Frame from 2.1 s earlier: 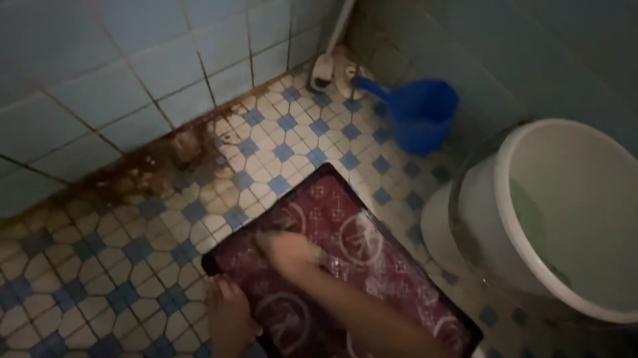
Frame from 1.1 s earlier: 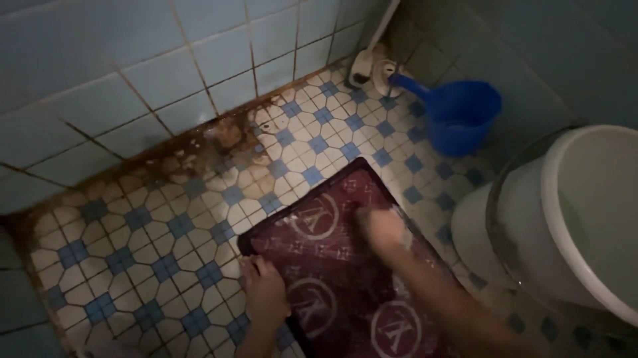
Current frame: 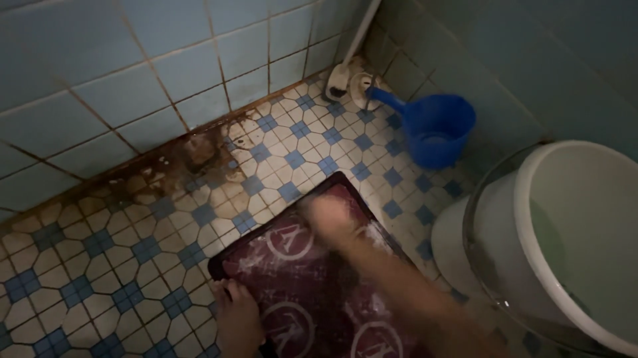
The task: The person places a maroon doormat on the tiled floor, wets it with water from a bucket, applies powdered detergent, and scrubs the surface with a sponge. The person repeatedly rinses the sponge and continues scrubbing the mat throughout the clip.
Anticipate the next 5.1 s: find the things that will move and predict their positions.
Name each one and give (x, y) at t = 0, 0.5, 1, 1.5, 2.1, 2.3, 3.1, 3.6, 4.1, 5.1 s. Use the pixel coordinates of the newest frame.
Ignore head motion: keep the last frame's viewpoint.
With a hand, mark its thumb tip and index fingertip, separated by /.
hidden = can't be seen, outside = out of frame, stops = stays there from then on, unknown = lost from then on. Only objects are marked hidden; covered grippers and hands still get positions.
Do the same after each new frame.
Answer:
light green scrub brush: (324, 215) (344, 267) (380, 236) (366, 199) (360, 199) (366, 231) (284, 248) (320, 230) (375, 236) (402, 256)
left hand: (261, 337)/(237, 300) (263, 327)/(240, 297) (254, 316)/(238, 295) (246, 298)/(238, 299) (243, 298)/(233, 295) (241, 300)/(231, 297) (255, 313)/(234, 293) (257, 313)/(234, 297) (260, 319)/(239, 306) (250, 312)/(225, 282)
right hand: (311, 216)/(311, 213) (327, 265)/(325, 261) (367, 222)/(375, 221) (348, 183)/(353, 187) (344, 180)/(347, 183) (352, 221)/(355, 218) (261, 249)/(264, 249) (303, 225)/(304, 226) (358, 227)/(366, 225) (387, 242)/(386, 239)

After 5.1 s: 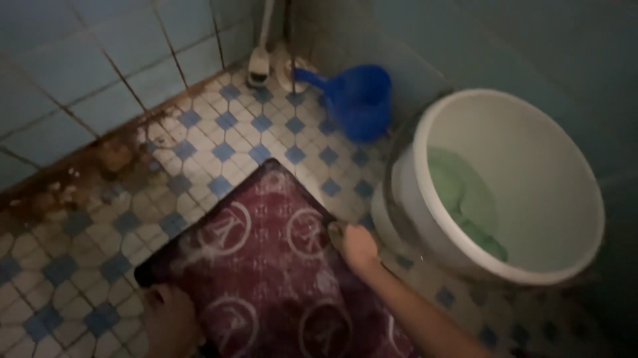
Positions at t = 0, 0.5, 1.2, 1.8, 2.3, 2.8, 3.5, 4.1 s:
light green scrub brush: (349, 242) (356, 266) (353, 266) (389, 300) (370, 273) (348, 256) (355, 272) (387, 294)
left hand: (198, 323)/(168, 295) (264, 322)/(243, 270) (307, 323)/(290, 283) (297, 327)/(287, 274) (297, 321)/(286, 275) (294, 310)/(288, 270) (288, 312)/(284, 274) (282, 309)/(284, 272)
right hand: (331, 230)/(333, 227) (337, 253)/(341, 251) (331, 253)/(336, 256) (369, 284)/(366, 280) (351, 260)/(345, 258) (331, 244)/(330, 244) (339, 260)/(336, 262) (378, 263)/(378, 254)

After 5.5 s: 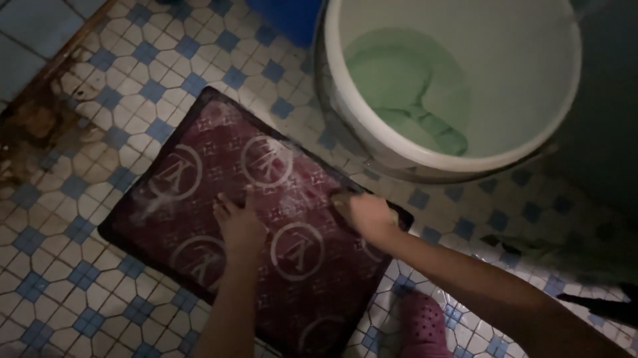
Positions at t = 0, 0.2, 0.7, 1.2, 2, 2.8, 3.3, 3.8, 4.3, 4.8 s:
light green scrub brush: (363, 209) (320, 176) (359, 201) (364, 201) (331, 187) (331, 189) (347, 216) (370, 205) (367, 205) (348, 215)
left hand: (256, 221)/(247, 184) (256, 219)/(249, 184) (259, 223)/(248, 188) (261, 224)/(249, 187) (260, 223)/(248, 188) (294, 286)/(262, 247) (289, 292)/(262, 254) (289, 293)/(264, 251) (295, 291)/(269, 249) (295, 265)/(280, 242)
right hand: (333, 205)/(330, 200) (304, 173)/(307, 174) (341, 200)/(344, 197) (340, 194)/(344, 199) (305, 177)/(310, 176) (324, 187)/(324, 190) (330, 213)/(332, 215) (359, 207)/(360, 209) (339, 211)/(344, 206) (340, 210)/(335, 198)

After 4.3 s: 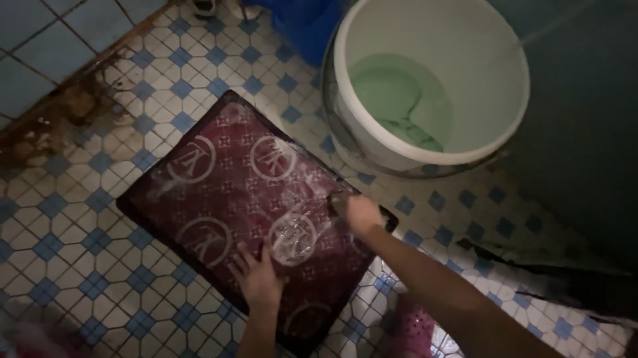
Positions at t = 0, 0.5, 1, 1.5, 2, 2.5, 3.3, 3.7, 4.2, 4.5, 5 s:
light green scrub brush: (355, 211) (337, 219) stops
translucent green water dipper: (387, 99) (387, 99) (387, 99) (381, 107) (408, 142) (519, 205) outside outside (470, 338) (441, 326) (271, 286)
left hand: (285, 279)/(264, 239) (287, 253)/(275, 232) (299, 230)/(293, 218) (299, 234)/(292, 224) (290, 233)/(285, 224) (284, 241)/(289, 233) (271, 243)/(273, 234) (284, 214)/(290, 214) (296, 200)/(300, 189) (295, 210)/(295, 189) (247, 228)/(260, 221)
right hand: (329, 209)/(334, 205) (332, 195)/(328, 188) (390, 138)/(396, 134) (372, 136)/(375, 139) (391, 141)/(397, 144) (438, 192)/(444, 210) (453, 329)/(463, 345) (435, 344)/(449, 351) (423, 323)/(440, 332) (398, 315)/(413, 319) (305, 297)/(314, 298)

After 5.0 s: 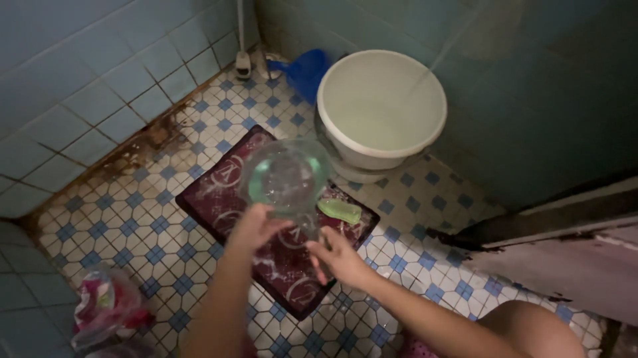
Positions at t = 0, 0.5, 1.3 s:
translucent green water dipper: (286, 179) (244, 199) (241, 183)
left hand: (271, 203)/(281, 202) (233, 198)/(213, 181) (218, 200)/(223, 181)
right hand: (310, 241)/(316, 245) (290, 200)/(287, 202) (289, 187)/(278, 188)

